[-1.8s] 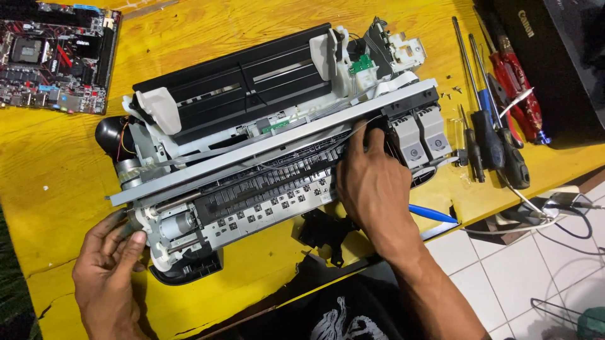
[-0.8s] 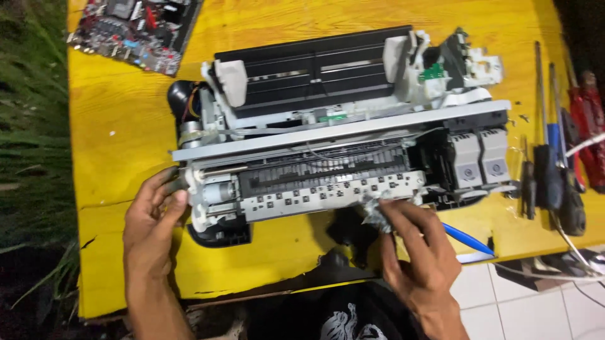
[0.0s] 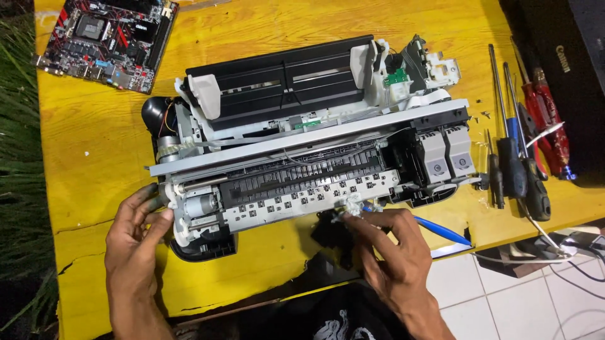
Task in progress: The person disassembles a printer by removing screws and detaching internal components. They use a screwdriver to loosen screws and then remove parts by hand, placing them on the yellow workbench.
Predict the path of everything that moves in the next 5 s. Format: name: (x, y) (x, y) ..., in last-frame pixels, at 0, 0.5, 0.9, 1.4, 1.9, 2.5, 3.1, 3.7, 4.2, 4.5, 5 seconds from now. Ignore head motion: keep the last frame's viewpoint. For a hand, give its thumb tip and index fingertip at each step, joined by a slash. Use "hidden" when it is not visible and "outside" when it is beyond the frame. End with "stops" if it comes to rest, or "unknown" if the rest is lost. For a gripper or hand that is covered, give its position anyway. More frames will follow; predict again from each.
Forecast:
crumpled stained tissue: (351, 208) (378, 185) (372, 202) (364, 223) (356, 245) (421, 270) (393, 258) (385, 256) (382, 257) (378, 255) (465, 236)
right hand: (364, 228)/(352, 214) (381, 190)/(400, 142) (372, 174)/(394, 134) (373, 180)/(379, 138) (354, 242)/(351, 218) (394, 251)/(399, 271) (365, 242)/(373, 251) (356, 244)/(365, 248) (356, 251)/(359, 252) (356, 246)/(359, 247) (449, 234)/(439, 220)

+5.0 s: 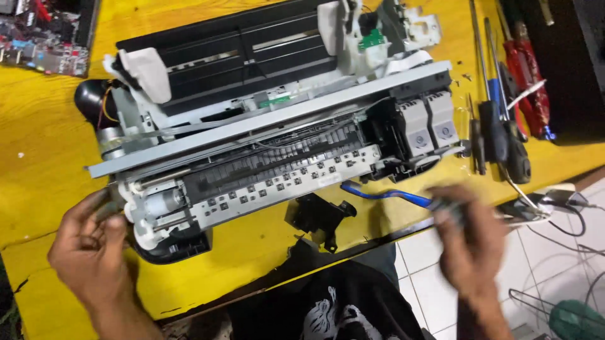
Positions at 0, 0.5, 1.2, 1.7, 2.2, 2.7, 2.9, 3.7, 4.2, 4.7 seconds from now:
crumpled stained tissue: (451, 212) (450, 160) hidden hidden hidden (487, 204) (503, 189) (472, 200) (425, 176) (257, 214)
blue toothbrush: (401, 195) (401, 195) (401, 195) (401, 195) (398, 195) (453, 173) (483, 148) (456, 159) stops
gray ink cartridge carriage: (427, 125) (409, 131) (227, 191) (154, 217) (162, 213) stops
left hand: (121, 212)/(101, 194) (135, 219)/(102, 194) (136, 215)/(107, 192) (128, 220)/(111, 196) (114, 218)/(79, 203) (243, 276)/(230, 257) (336, 253)/(310, 229) (343, 258)/(315, 220) (206, 288)/(218, 288) (220, 275)/(224, 277)
right hand: (435, 211)/(425, 197) (404, 180)/(437, 119) (241, 237)/(259, 174) (181, 261)/(190, 191) (399, 211)/(411, 188) (465, 192)/(474, 184) (488, 171)/(493, 168) (456, 181)/(462, 170) (429, 185)/(435, 155) (261, 224)/(257, 221)

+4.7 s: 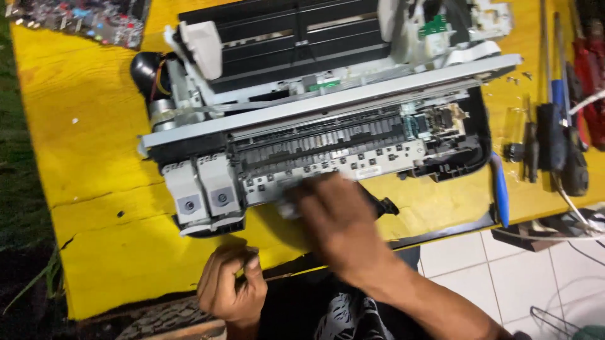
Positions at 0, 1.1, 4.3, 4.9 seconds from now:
opened inkjet printer chassis: (326, 104) (322, 106) (293, 105) (308, 101)
crumpled stained tissue: (291, 201) (477, 194) (438, 194) (377, 169)
left hand: (253, 257)/(253, 259) (216, 230)/(171, 214) (97, 228)/(71, 224) (123, 97)/(133, 89)
right hand: (295, 211)/(290, 208) (452, 184)/(480, 164) (415, 187)/(425, 158) (350, 158)/(349, 171)

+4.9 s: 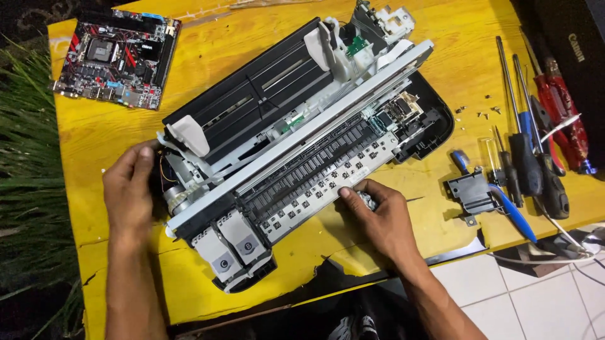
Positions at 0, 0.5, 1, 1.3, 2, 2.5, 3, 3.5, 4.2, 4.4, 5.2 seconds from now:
opened inkjet printer chassis: (302, 144) (299, 146) (289, 167) (316, 164) (305, 168) (290, 174) (293, 175) (295, 179) (301, 166) stops
crumpled stained tissue: (366, 200) (361, 203) (373, 172) (383, 199) (406, 259) (424, 306) (414, 302) (478, 260) (485, 225) (490, 225) (514, 228)
left hand: (149, 150)/(158, 142) (170, 135)/(183, 146) (179, 247)/(194, 264) (266, 286)/(259, 262) (321, 320)/(321, 280) (82, 131)/(129, 110) (85, 136)/(128, 123) (77, 245)/(98, 221) (133, 260)/(127, 229) (217, 294)/(176, 289) (449, 281)/(450, 260)
right hand: (341, 191)/(343, 203) (343, 194)/(342, 204) (363, 175)/(358, 182) (366, 116)/(370, 135) (334, 103)/(328, 104) (394, 320)/(411, 262) (372, 323)/(403, 249) (435, 296)/(450, 198) (449, 228)/(448, 186) (452, 220)/(450, 186) (487, 203)/(466, 174)

